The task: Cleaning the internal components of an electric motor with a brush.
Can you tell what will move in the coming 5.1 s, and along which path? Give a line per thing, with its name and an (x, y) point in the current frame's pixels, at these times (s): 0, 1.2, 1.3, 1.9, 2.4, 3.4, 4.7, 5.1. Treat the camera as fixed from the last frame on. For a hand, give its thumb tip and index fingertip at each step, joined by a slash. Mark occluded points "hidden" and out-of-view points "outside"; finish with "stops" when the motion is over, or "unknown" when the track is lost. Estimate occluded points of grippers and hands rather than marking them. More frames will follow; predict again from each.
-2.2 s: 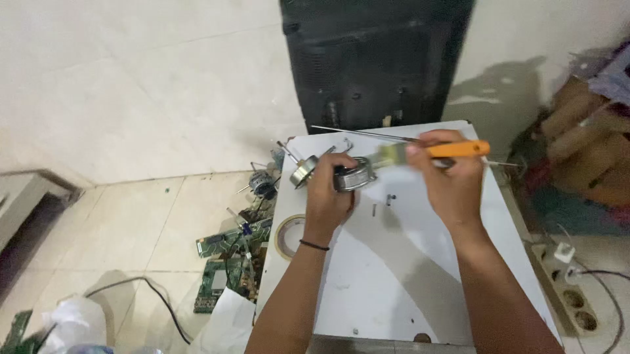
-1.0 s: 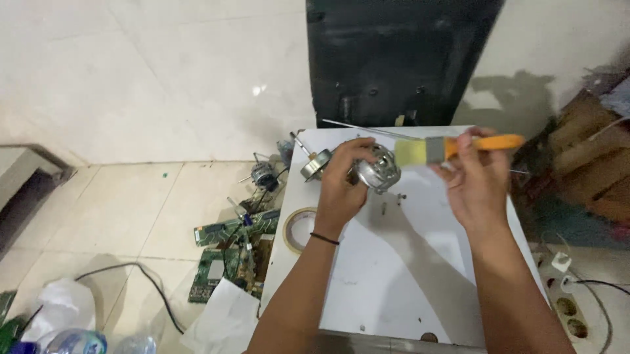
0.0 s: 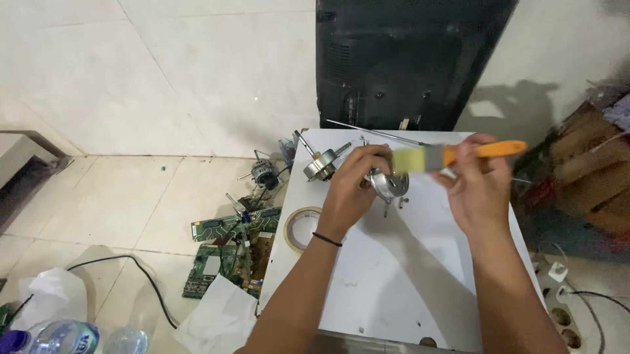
orange-handled paintbrush: (457, 154) (462, 158) (461, 157) (456, 160) (453, 158) (453, 164) (445, 167) (435, 171)
round metal motor end cover: (389, 181) (375, 169) (378, 171) (376, 169) (376, 165) (390, 166) stops
left hand: (381, 187)/(386, 176) (373, 179)/(373, 150) (372, 181)/(378, 151) (371, 179)/(377, 158) (363, 158)/(364, 139) (371, 155)/(385, 139) (361, 154)/(382, 139) (363, 154)/(381, 140)
right hand: (469, 147)/(472, 137) (462, 152)/(464, 147) (441, 158)/(445, 150) (452, 153)/(452, 149) (447, 145)/(453, 143) (435, 158)/(437, 151) (425, 164)/(424, 158) (418, 168)/(416, 167)

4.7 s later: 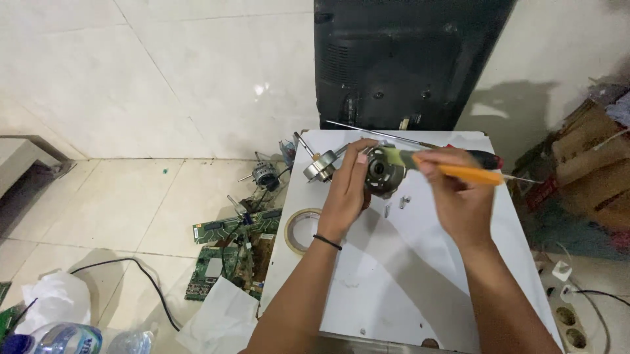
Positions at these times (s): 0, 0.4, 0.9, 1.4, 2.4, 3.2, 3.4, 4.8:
orange-handled paintbrush: (442, 167) (432, 172) (426, 177) (427, 167) (440, 172) (444, 167) (473, 155) (451, 159)
round metal motor end cover: (383, 169) (382, 166) (380, 165) (381, 165) (395, 168) (399, 188) stops
copper-wound motor stator: (358, 197) (358, 197) (358, 197) (358, 197) (358, 197) (358, 197) (355, 190) (359, 174)
left hand: (358, 155)/(379, 140) (360, 155)/(378, 141) (362, 158)/(371, 140) (364, 153)/(374, 138) (372, 153)/(375, 141) (369, 223)/(362, 160) (357, 216)/(354, 171) (388, 204)/(359, 151)
right hand: (422, 165)/(421, 159) (415, 169)/(414, 167) (397, 177)/(400, 173) (408, 169)/(416, 159) (417, 162)/(425, 181) (442, 173)/(448, 179) (466, 146)/(448, 151) (449, 147)/(437, 145)

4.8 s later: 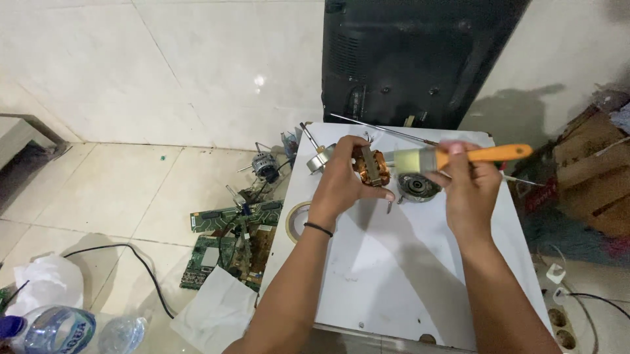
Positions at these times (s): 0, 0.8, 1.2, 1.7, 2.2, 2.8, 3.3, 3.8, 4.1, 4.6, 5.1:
orange-handled paintbrush: (460, 156) (456, 158) (449, 170) (439, 167) (432, 168) (435, 171) (452, 156) (445, 158) (445, 166) (451, 163) (454, 163)
left hand: (393, 199)/(366, 145) (368, 144)/(377, 136) (362, 144)/(381, 143) (354, 140)/(374, 136) (365, 143)/(377, 146) (364, 143)/(378, 151) (367, 143)/(380, 149) (353, 140)/(369, 142) (352, 145)/(363, 144) (361, 144)/(372, 139) (371, 150)/(376, 142)
right hand: (458, 144)/(445, 142) (450, 145)/(435, 144) (440, 151)/(426, 164) (438, 152)/(432, 157) (417, 155)/(409, 157) (423, 163)/(415, 175) (446, 147)/(429, 151) (442, 153)/(434, 141) (441, 162)/(431, 152) (449, 151)/(443, 150) (455, 146)/(450, 150)

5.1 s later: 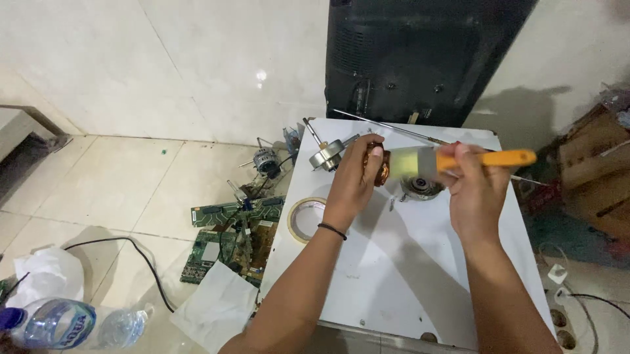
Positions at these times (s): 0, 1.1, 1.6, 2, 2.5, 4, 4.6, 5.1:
orange-handled paintbrush: (461, 160) (446, 165) (428, 171) (439, 170) (438, 166) (434, 171) (459, 158) (465, 156)
left hand: (377, 145)/(382, 138) (352, 136)/(378, 136) (358, 136)/(389, 138) (352, 141)/(382, 148) (366, 141)/(392, 145) (362, 138)/(393, 144) (352, 135)/(380, 139) (379, 158)/(377, 135)
right hand: (463, 143)/(457, 147) (436, 155)/(428, 154) (412, 164)/(408, 152) (426, 161)/(419, 166) (431, 157)/(424, 154) (414, 164)/(410, 154) (467, 140)/(451, 140) (458, 152)/(456, 137)

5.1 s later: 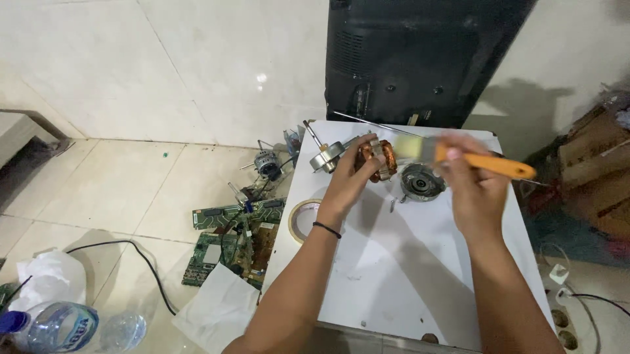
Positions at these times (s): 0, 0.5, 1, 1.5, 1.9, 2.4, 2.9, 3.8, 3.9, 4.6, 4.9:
orange-handled paintbrush: (463, 157) (466, 162) (448, 172) (444, 172) (458, 163) (460, 162) (446, 168) (468, 165) (468, 158) stops
copper-wound motor stator: (378, 160) (374, 160) (376, 161) (377, 162) (379, 166) (378, 166) (381, 177) (382, 176) stops
left hand: (378, 160)/(376, 137) (382, 146)/(377, 131) (367, 142)/(374, 140) (364, 144)/(372, 144) (365, 147)/(373, 150) (365, 146)/(371, 148) (397, 184)/(380, 156) (386, 197)/(389, 146) (389, 199)/(391, 142) (387, 205)/(395, 157) (387, 204)/(394, 157)
right hand: (455, 154)/(453, 138) (459, 148)/(451, 146) (440, 160)/(436, 158) (427, 165)/(424, 163) (447, 149)/(438, 140) (452, 147)/(439, 142) (428, 157)/(425, 158) (454, 149)/(445, 157) (458, 142)/(451, 134) (459, 142)/(451, 143) (463, 141)/(459, 144)

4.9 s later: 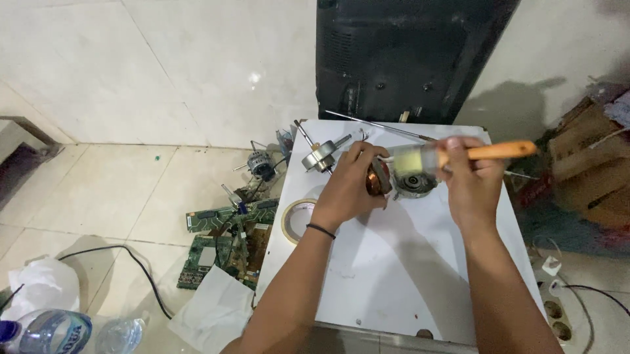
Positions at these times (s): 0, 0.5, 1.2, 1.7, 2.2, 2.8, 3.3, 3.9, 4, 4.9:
orange-handled paintbrush: (463, 154) (457, 159) (443, 156) (449, 156) (458, 157) (464, 154) (460, 157) (458, 156) (451, 157) (430, 165)
left hand: (380, 202)/(386, 155) (384, 202)/(384, 147) (382, 199)/(381, 142) (386, 200)/(383, 140) (387, 194)/(366, 148) (382, 208)/(382, 157) (375, 201)/(381, 158) (373, 208)/(372, 166) (377, 206)/(370, 167) (386, 209)/(365, 170)
right hand: (454, 137)/(450, 140) (436, 143)/(433, 147) (417, 148)/(419, 146) (425, 147)/(427, 146) (444, 141)/(447, 133) (441, 139)/(450, 123) (430, 145)/(435, 140) (445, 143)/(444, 145) (433, 145)/(437, 144) (407, 171)/(406, 166)

